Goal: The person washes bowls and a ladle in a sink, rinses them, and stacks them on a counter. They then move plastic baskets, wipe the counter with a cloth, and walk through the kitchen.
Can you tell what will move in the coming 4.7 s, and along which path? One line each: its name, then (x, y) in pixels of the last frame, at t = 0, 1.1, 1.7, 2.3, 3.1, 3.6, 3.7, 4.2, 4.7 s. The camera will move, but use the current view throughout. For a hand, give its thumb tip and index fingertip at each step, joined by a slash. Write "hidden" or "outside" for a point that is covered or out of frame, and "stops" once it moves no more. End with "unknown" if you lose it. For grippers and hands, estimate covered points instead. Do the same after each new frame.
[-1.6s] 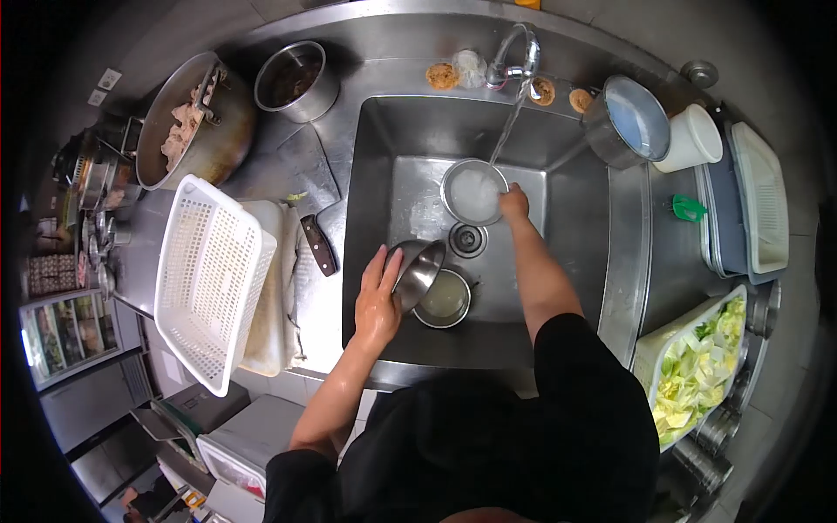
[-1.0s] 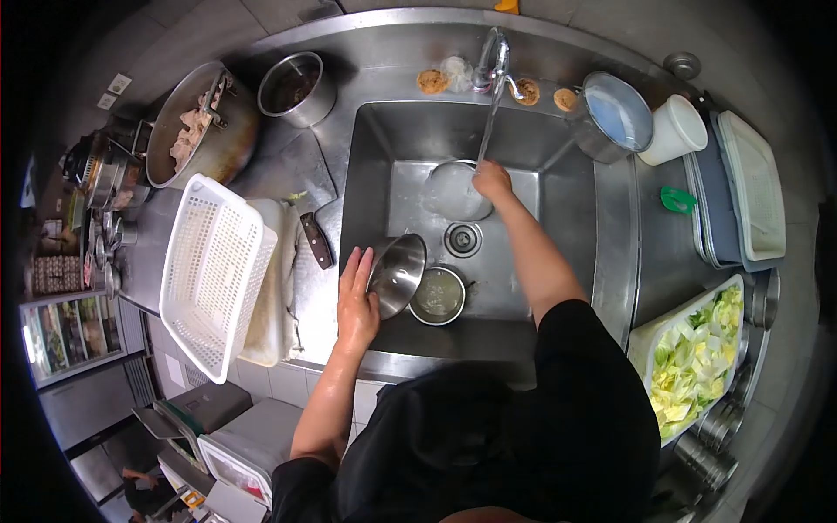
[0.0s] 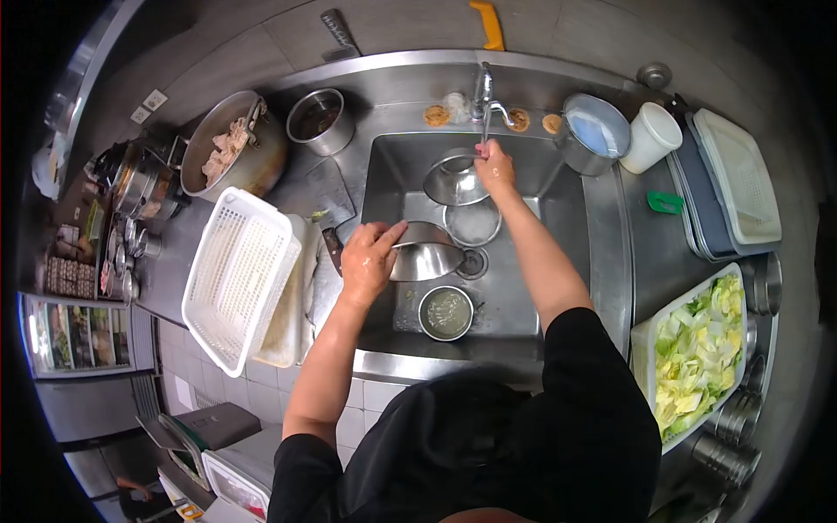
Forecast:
steel bowl: (424, 254) (453, 181) (451, 212) (414, 286) (414, 300) (422, 293) (425, 288) (445, 222) (431, 247)
steel bowl: (456, 179) (469, 147) (455, 188) (410, 270) (409, 278) (418, 270) (423, 265) (442, 201) hidden
steel bowl: (472, 222) (472, 222) (471, 219) (471, 216) (460, 213) (467, 195) (458, 195) (443, 183) (420, 231)
left hand: (395, 246)/(404, 221) (453, 177)/(460, 182) (421, 188)/(414, 184) (383, 289)/(377, 281) (380, 294)/(373, 288) (391, 283)/(385, 277) (396, 276)/(392, 269) (417, 216)/(412, 207) (402, 240)/(397, 233)
right hand: (479, 155)/(483, 147) (488, 156)/(504, 160) (500, 207)/(500, 197) (494, 202)/(498, 195) (476, 190)/(476, 183) (490, 179)/(489, 174) (479, 173)/(477, 167) (453, 176)/(468, 169) (447, 178)/(443, 185)

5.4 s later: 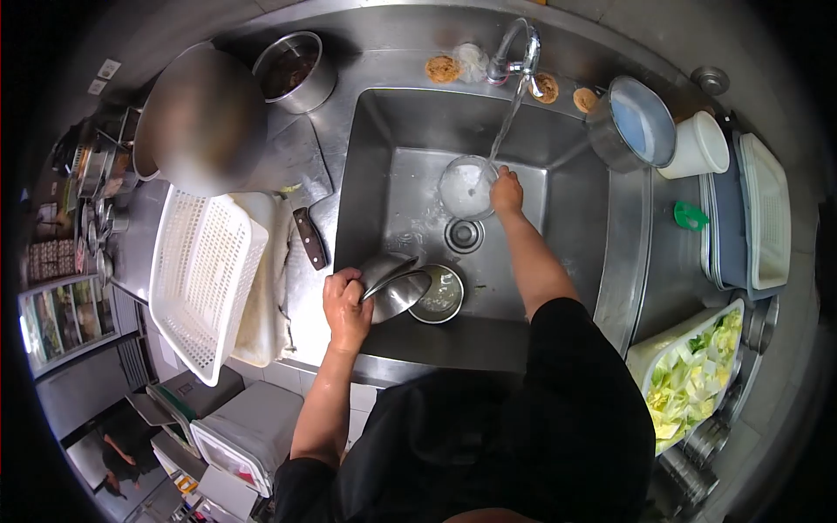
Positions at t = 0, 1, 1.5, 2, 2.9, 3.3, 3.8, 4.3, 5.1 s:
steel bowl: (399, 295) (404, 303) (399, 303) (399, 305) (397, 312) (396, 315) (446, 306) (428, 272) (395, 308)
steel bowl: (385, 269) (389, 279) (383, 279) (382, 280) (380, 284) (379, 286) (440, 274) (425, 228) hidden
steel bowl: (469, 187) (473, 189) (468, 189) (424, 252) (424, 252) (424, 252) (424, 252) (429, 234) (432, 222)
steel bowl: hidden hidden hidden (465, 189) (460, 175) (486, 182) (458, 162) (428, 186) (369, 275)
right hand: (501, 178)/(502, 169) (499, 175)/(505, 169) (492, 174)/(495, 163) (490, 196)/(490, 190) (483, 156)/(481, 143) (512, 179)/(514, 175) (476, 150)/(476, 141) (454, 188)/(481, 190) (448, 205)/(451, 197)

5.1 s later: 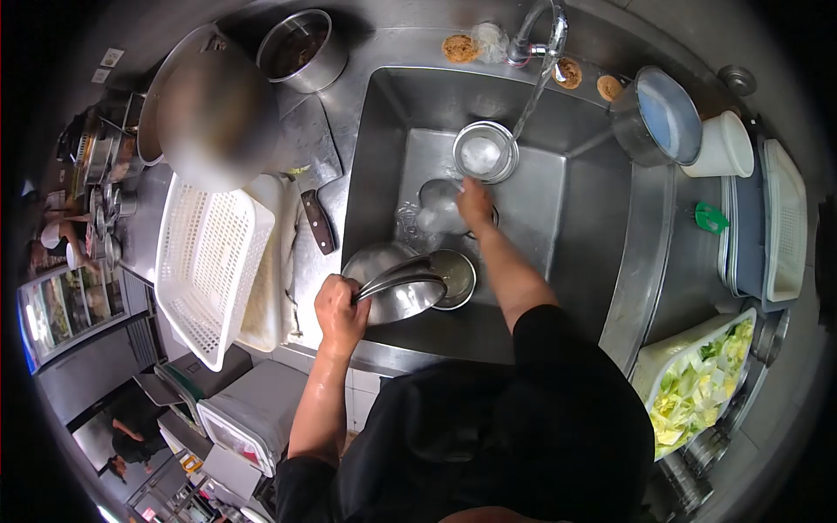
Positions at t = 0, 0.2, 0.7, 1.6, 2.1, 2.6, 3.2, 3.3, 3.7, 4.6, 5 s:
steel bowl: (404, 298) (411, 301) (405, 323) (446, 297) (423, 249) (418, 279) (418, 286) (420, 290) (411, 290) (412, 266) hidden
steel bowl: (446, 207) (482, 170) (478, 170) (454, 183) (473, 214) hidden hidden hidden hidden hidden hidden
steel bowl: (378, 263) (383, 261) (376, 281) (438, 238) hidden hidden hidden hidden hidden hidden hidden
steel bowl: (485, 152) (485, 152) (485, 152) (485, 152) (485, 152) (482, 151) (494, 153) (496, 154) (500, 164) (506, 198) (422, 271)
left hand: (365, 294)/(355, 290) (370, 293)/(360, 291) (361, 312)/(348, 314) (391, 276)/(375, 274) (388, 240)/(380, 247) (379, 267)/(369, 259) (382, 275)/(374, 276) (382, 283)/(371, 281) (372, 290)/(364, 287) (376, 269)/(364, 273) (393, 258)/(386, 258)
right hand: (463, 189)/(466, 181) (509, 156)/(513, 147) (508, 144)/(503, 136) (494, 156)/(506, 158) (477, 183)/(476, 200) (476, 176)/(478, 168) (490, 176)/(491, 174) (489, 167)/(493, 167) (498, 127)/(508, 136) (490, 160)/(496, 157) (451, 288)/(445, 275)

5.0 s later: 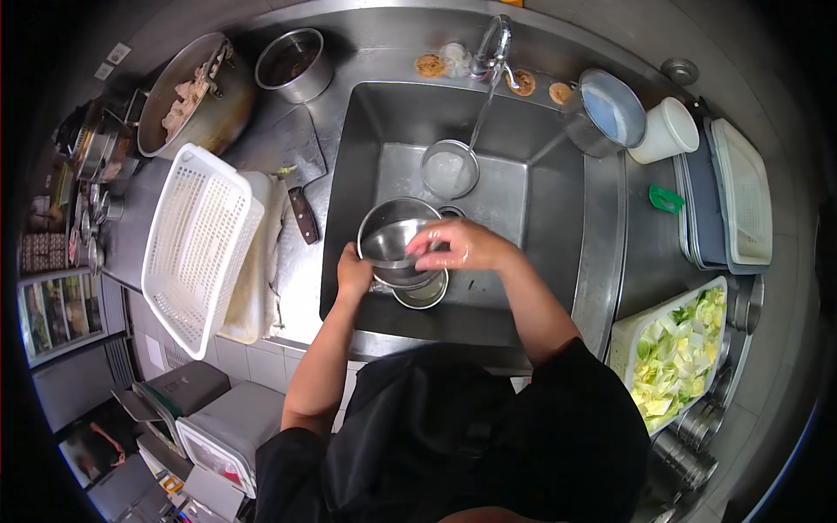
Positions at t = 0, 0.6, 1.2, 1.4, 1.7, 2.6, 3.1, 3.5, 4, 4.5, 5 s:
steel bowl: (399, 237) (389, 258) (391, 258) (387, 262) (393, 261) (387, 263) (392, 248) hidden hidden hidden hidden
steel bowl: (449, 170) (448, 167) (454, 172) (464, 167) (449, 187) (447, 147) (461, 150) (393, 208) (386, 245) (379, 248) (374, 261)
steel bowl: hidden hidden hidden hidden (501, 164) (501, 164) (501, 164) (501, 164) (500, 168) (462, 164) (463, 150)
left hand: (371, 248)/(364, 250) (352, 268)/(353, 264) (349, 273)/(349, 270) (346, 277)/(346, 276) (349, 275)/(349, 274) (343, 274)/(343, 271) (346, 257)/(346, 253) (357, 227)/(357, 224) (359, 259)/(361, 256) (347, 264)/(349, 260) (343, 277)/(345, 271)
right hand: (425, 250)/(419, 242) (470, 159)/(478, 152) (477, 172)/(478, 152) (484, 172)/(484, 149) (474, 188)/(470, 189) (486, 145)/(479, 129) (506, 147)/(506, 132) (447, 190)/(446, 177) (481, 183)/(488, 175) (453, 191)/(448, 183) (476, 120)/(480, 130)

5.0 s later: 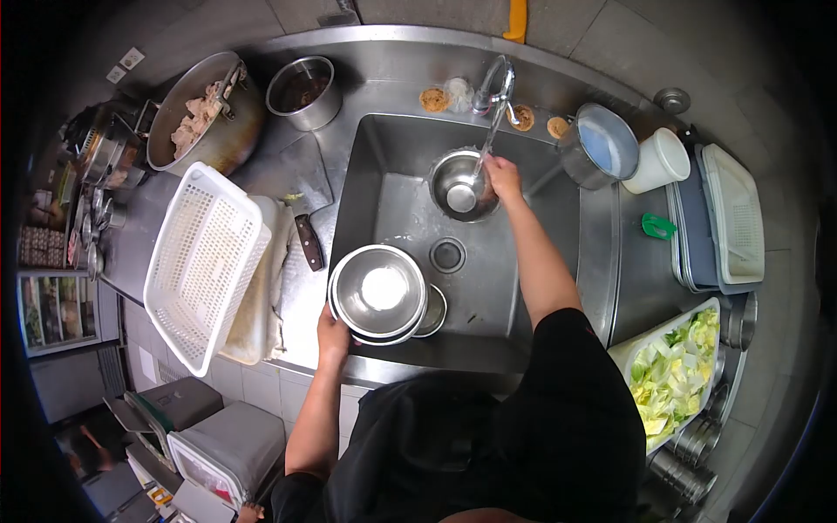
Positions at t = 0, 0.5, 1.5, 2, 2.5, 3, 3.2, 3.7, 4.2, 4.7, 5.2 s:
steel bowl: (378, 290) (383, 290) (395, 281) (411, 273) (418, 270) (459, 186) (476, 173) (464, 182) (454, 240) (435, 315) hidden
steel bowl: (464, 184) (474, 183) (453, 295) (472, 291) (475, 283) (458, 233) (468, 219) (456, 228) (433, 199) (402, 246) (420, 318)
chrome faucet handle: (510, 112) (510, 112) (510, 112) (510, 112) (510, 112) (510, 112) (510, 112) (506, 105) (500, 99) stops
left hand: (347, 305)/(349, 298) (347, 302)/(349, 296) (360, 292)/(366, 283) (382, 291)/(385, 283) (390, 286)/(394, 277) (424, 202)/(423, 200) (437, 185)/(436, 182) (423, 189)/(423, 188) (422, 237)/(415, 217) (398, 333)/(371, 318) (409, 408)/(376, 377)
right hand: (477, 155)/(481, 164) (460, 160)/(467, 158) (423, 218)/(407, 226) (413, 229)/(400, 235) (424, 190)/(419, 191) (500, 145)/(500, 146) (532, 137)/(533, 137) (512, 92)/(502, 103) (450, 214)/(437, 211) (429, 241)/(405, 230) (447, 284)/(410, 276)

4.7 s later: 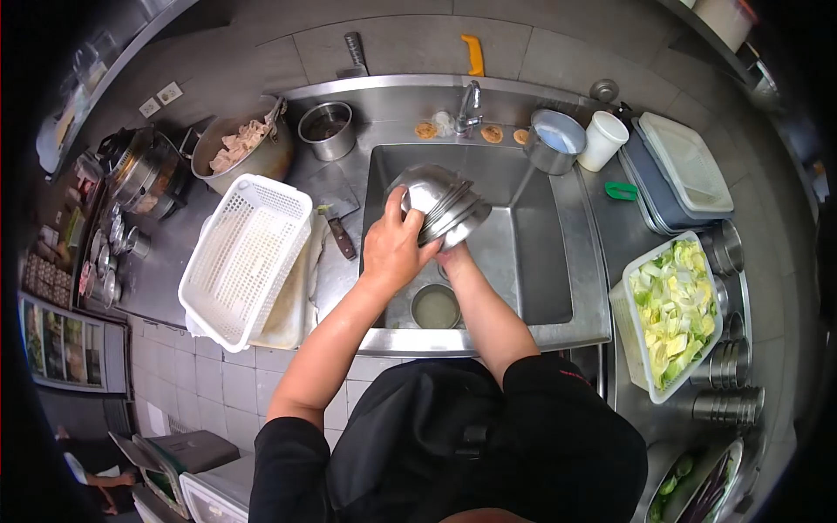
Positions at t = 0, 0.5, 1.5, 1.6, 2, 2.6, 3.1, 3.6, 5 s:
steel bowl: (458, 225) hidden hidden hidden (412, 263) (240, 271) (231, 262) stops
steel bowl: (426, 196) (446, 251) (468, 237) (461, 240) (393, 277) (249, 307) (251, 287) stops
white perforated plastic basket: (245, 259) (245, 259) (245, 259) (245, 259) (244, 255) (176, 414) (167, 363) (456, 188) (444, 220)
left hand: (434, 238)/(415, 220) (450, 311)/(420, 282) (373, 340)/(361, 340) (334, 345)/(328, 346) (209, 324)/(207, 332) (212, 474)/(208, 467) (193, 448)/(188, 438) (365, 353)/(371, 343) (424, 289)/(417, 278)
right hand: (442, 203)/(424, 199) (460, 234)/(432, 230) (461, 228)/(438, 229) (454, 230)/(430, 231) (417, 272)/(404, 272) (261, 264)/(270, 258) (273, 283)/(279, 273) (487, 289)/(490, 274) (681, 177)/(682, 168)

